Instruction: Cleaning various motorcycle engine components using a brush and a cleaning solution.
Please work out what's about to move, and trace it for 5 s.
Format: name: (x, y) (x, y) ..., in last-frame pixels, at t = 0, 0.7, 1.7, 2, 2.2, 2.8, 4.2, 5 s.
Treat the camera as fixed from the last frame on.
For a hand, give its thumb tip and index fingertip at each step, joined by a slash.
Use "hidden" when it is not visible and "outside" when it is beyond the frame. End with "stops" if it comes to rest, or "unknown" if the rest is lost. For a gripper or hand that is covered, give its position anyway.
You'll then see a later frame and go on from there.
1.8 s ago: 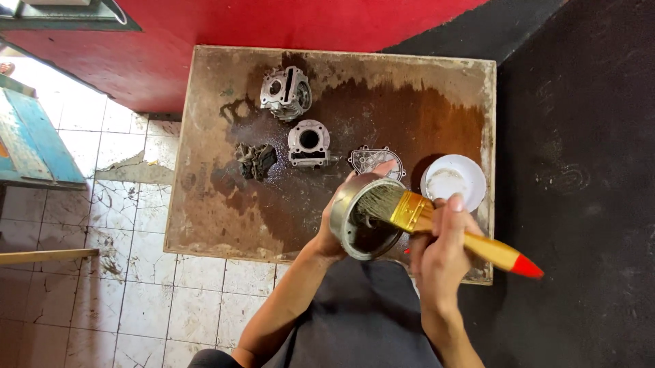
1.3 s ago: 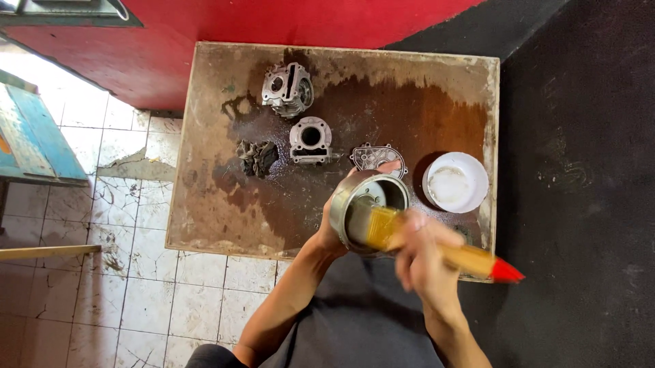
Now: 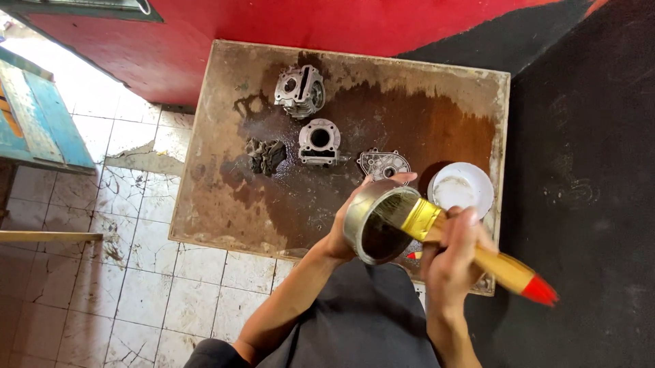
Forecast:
round metal flywheel rotor: (382, 222) (377, 213) (386, 216) (381, 206) (381, 211) (378, 213) (368, 209) (365, 208)
large paintbrush with red-tipped wooden handle: (461, 243) (424, 265) (441, 251) (454, 306) (451, 285) (435, 303) (449, 282) (468, 250)
left hand: (366, 180)/(407, 178) (356, 173)/(403, 173) (370, 166)/(421, 173) (364, 163)/(408, 173) (366, 167)/(410, 177) (372, 179)/(399, 173) (358, 174)/(389, 173) (354, 172)/(379, 169)
right hand: (461, 223)/(436, 248) (420, 233)/(409, 255) (422, 232)/(420, 251) (427, 307)/(422, 297) (435, 278)/(433, 268) (406, 295)/(410, 284) (425, 272)/(420, 272) (460, 231)/(454, 213)

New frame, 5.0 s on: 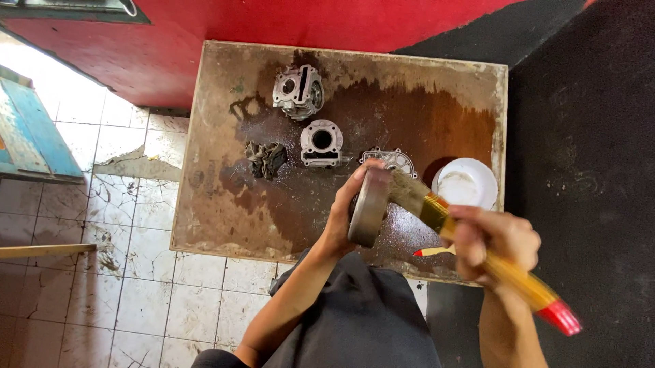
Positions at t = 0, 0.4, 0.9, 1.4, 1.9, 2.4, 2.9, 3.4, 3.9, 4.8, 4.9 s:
round metal flywheel rotor: (369, 208) (377, 224) (371, 219) (371, 213) (379, 203) (386, 195) (376, 190) (370, 196) (388, 196) (370, 184) (377, 183)
large paintbrush with red-tipped wooden handle: (476, 245) (466, 302) (476, 234) (452, 295) (503, 249) (468, 283) (482, 249) (423, 300) (488, 269) (475, 232) (446, 252)
left hand: (357, 171)/(381, 167) (363, 193)/(389, 177) (358, 186)/(386, 174) (357, 175)/(388, 175) (358, 163)/(394, 177) (360, 164)/(399, 177) (347, 159)/(384, 165) (347, 176)/(380, 189) (352, 163)/(377, 165) (357, 190)/(368, 177) (355, 194)/(369, 176)
right hand: (467, 227)/(460, 209) (450, 305)/(435, 279) (449, 252)/(434, 231) (429, 275)/(416, 254) (500, 244)/(484, 246) (459, 272)/(443, 263) (461, 265)/(447, 242) (403, 283)/(397, 279) (459, 263)/(450, 258) (461, 226)/(454, 229) (448, 225)/(441, 228)

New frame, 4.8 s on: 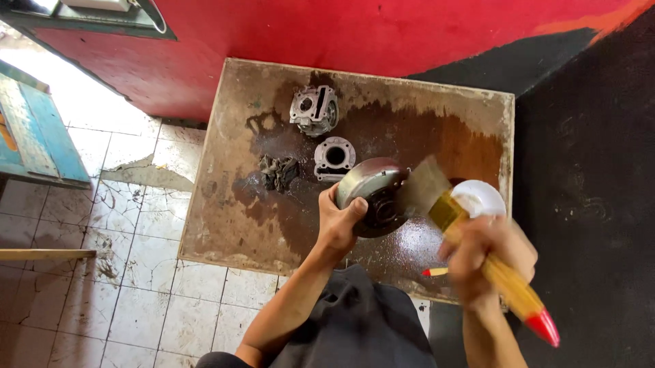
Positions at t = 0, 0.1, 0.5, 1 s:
large paintbrush with red-tipped wooden handle: (476, 245) (449, 263) (444, 282) (416, 291)
left hand: (363, 202)/(372, 190) (361, 206)/(373, 190) (363, 215)/(375, 199) (341, 213)/(346, 192)
right hand: (462, 240)/(456, 242) (451, 238)/(444, 240) (434, 248)/(428, 262) (421, 267)/(409, 277)

